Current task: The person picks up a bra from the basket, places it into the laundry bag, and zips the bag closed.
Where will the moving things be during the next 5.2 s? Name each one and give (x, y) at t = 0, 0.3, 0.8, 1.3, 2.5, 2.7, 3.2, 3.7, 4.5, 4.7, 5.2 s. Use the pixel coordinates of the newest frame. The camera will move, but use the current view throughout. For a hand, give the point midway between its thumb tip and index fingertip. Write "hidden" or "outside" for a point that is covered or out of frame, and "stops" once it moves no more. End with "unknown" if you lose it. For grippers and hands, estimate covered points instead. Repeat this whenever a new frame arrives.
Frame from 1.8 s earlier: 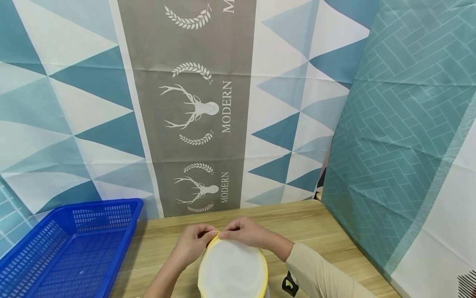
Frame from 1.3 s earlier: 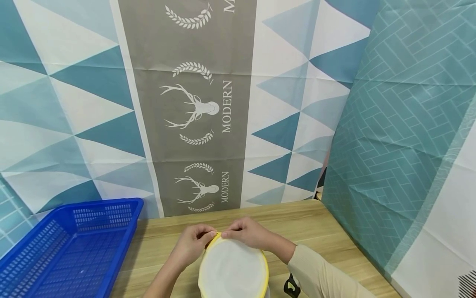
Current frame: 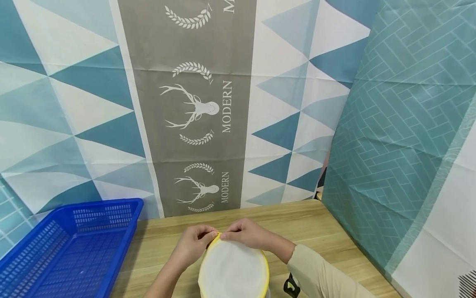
right hand: (217, 241) (219, 241) (219, 241) (217, 237) (222, 235) (223, 234) (225, 234) (225, 234) (224, 236) stops

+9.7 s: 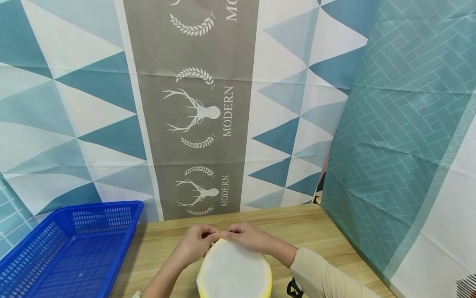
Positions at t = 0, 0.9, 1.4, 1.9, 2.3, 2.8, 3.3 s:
white mesh laundry bag with yellow rim: (235, 271) (232, 269) (233, 269) (232, 268) (229, 266) (232, 262) (228, 260)
left hand: (215, 239) (212, 237) (212, 237) (210, 237) (209, 235) (207, 241) (205, 234)
right hand: (218, 240) (220, 239) (222, 237) (225, 237) (225, 234) (235, 228) (236, 227)

